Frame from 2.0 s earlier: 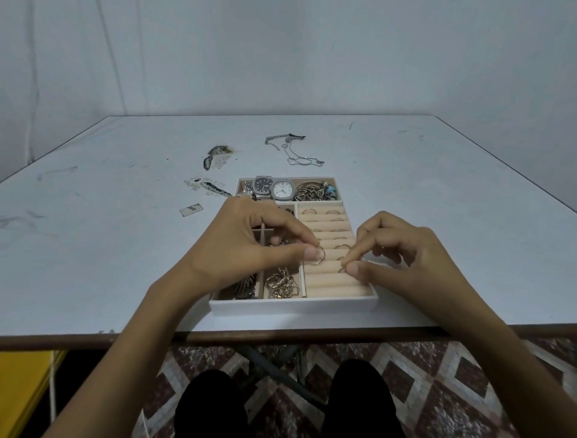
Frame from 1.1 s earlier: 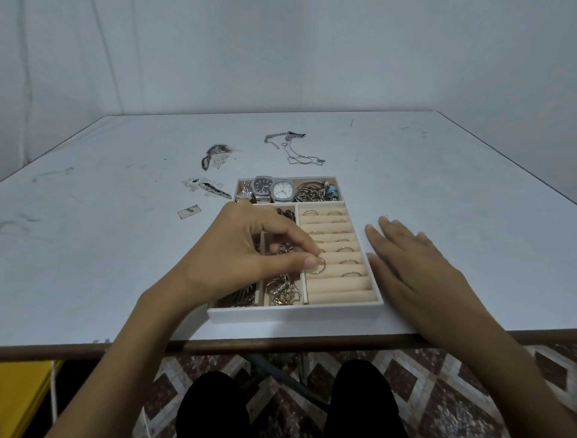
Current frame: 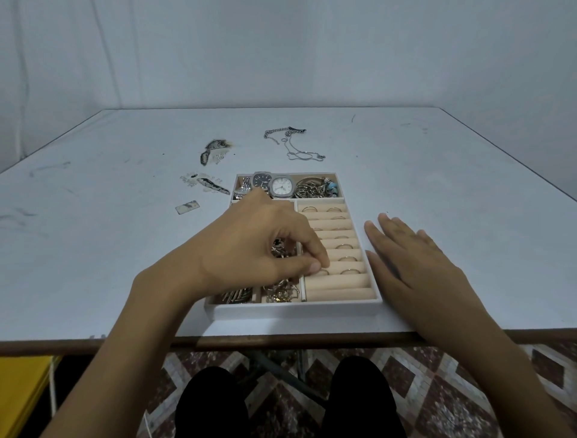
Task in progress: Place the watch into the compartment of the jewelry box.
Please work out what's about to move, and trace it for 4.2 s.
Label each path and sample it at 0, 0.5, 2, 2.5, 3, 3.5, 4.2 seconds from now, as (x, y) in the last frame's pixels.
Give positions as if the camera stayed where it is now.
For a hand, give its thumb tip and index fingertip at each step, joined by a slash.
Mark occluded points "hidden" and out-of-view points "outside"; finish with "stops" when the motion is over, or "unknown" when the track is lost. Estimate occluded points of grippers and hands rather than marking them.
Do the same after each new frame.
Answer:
thin metal ring: (321, 273) (317, 261) stops
thin silver chain necklace: (301, 153) (301, 153) (280, 94) (270, 76) (224, 118) (229, 120) (214, 124)
silver and black link bracelet: (284, 130) (284, 130) (284, 130) (284, 130) (284, 130) (272, 132) (285, 136)
left hand: (325, 267)/(331, 266) (296, 216)/(301, 212) (292, 120)/(278, 95) (238, 87)/(248, 102) (217, 78)/(226, 82) (234, 81)/(247, 84) (223, 78)/(236, 81)
right hand: (367, 246)/(365, 208) (364, 245)/(360, 208) (286, 61)/(283, 65) (313, 32)/(310, 30) (294, 128)/(287, 122) (267, 135)/(279, 132) (297, 136)/(300, 143)

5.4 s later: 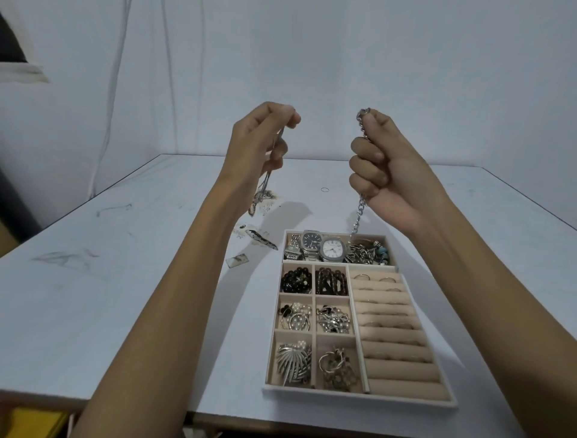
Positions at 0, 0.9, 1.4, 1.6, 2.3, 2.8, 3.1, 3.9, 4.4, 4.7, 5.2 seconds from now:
thin silver chain necklace: (270, 167) (289, 214) (281, 218) (281, 213) (280, 215) (284, 220) (288, 219) (289, 223) (294, 231) (307, 240) (324, 264)
silver and black link bracelet: (363, 176) (360, 201) (324, 234) (320, 244) (330, 298) (339, 303) (332, 308) (333, 317) stops
left hand: (290, 112)/(295, 125) (311, 191)/(310, 183) (302, 190)/(296, 180) (299, 187)/(291, 178) (300, 191)/(292, 181) (307, 195)/(298, 185) (305, 199)/(300, 188) (312, 207)/(302, 191) (312, 215)/(312, 198) (325, 220)/(326, 207) (336, 236)/(351, 228)
right hand: (363, 120)/(369, 125) (353, 150)/(357, 155) (314, 196)/(314, 197) (306, 208)/(307, 210) (317, 287)/(311, 281) (334, 302)/(331, 281) (325, 307)/(326, 293) (326, 302)/(324, 303) (337, 268)/(341, 275) (389, 253)/(377, 241) (418, 296)/(414, 263)

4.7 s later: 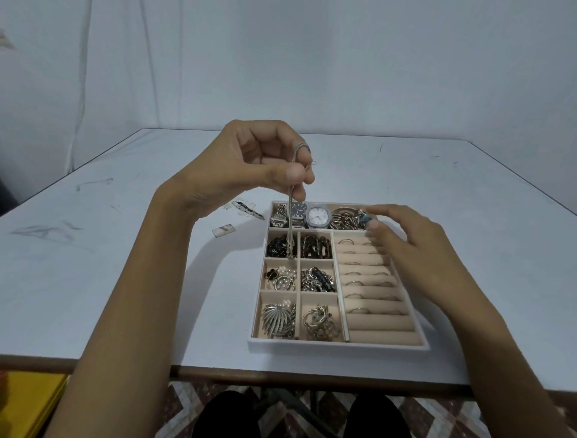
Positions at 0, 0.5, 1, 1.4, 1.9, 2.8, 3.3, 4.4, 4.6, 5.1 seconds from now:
thin silver chain necklace: (290, 202) (307, 223) (328, 268) (324, 306) (324, 319) (318, 317) stops
small thin ring: (312, 162) (312, 162) (312, 162) (312, 162) (312, 162) (312, 162) (312, 162) (314, 162) (325, 170) (392, 291)
left hand: (306, 177)/(307, 164) (315, 188)/(330, 181) (339, 239)/(353, 237) (318, 298)/(335, 289) (330, 319)/(334, 310) (264, 213)/(252, 193) (262, 212)/(253, 189) (262, 212)/(251, 188) stops
right hand: (372, 217)/(361, 206) (399, 257)/(397, 228) (400, 256)/(395, 229) (399, 256)/(394, 229) (400, 256)/(394, 231) (397, 255)/(389, 229) (329, 163)/(322, 154) (313, 167)/(318, 160) (322, 176)/(328, 170) (391, 296)/(398, 296)

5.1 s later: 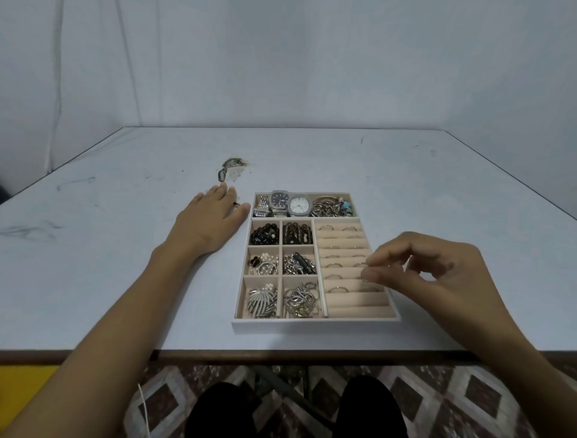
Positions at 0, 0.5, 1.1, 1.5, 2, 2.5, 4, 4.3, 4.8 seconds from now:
white jewelry box tray: (309, 258) (309, 258) (309, 258) (309, 258) (309, 258) (309, 258) (308, 210) (308, 166) (299, 155)
small thin ring: (364, 267) (367, 297) (370, 303) (370, 303) (370, 303) (370, 303) hidden hidden hidden
left hand: (245, 205)/(233, 186) (246, 206)/(232, 191) (246, 206)/(233, 190) (245, 206)/(232, 194) (244, 205)/(233, 189) (241, 203)/(236, 201) (259, 131)/(270, 153) (262, 99)/(264, 121) (259, 110)/(271, 125)
right hand: (365, 274)/(371, 272) (368, 305)/(372, 301) (370, 290)/(364, 275) (369, 291)/(363, 275) (371, 301)/(367, 287) (380, 258)/(379, 224) (356, 150)/(356, 139) (350, 112)/(349, 113) (335, 108)/(333, 113)

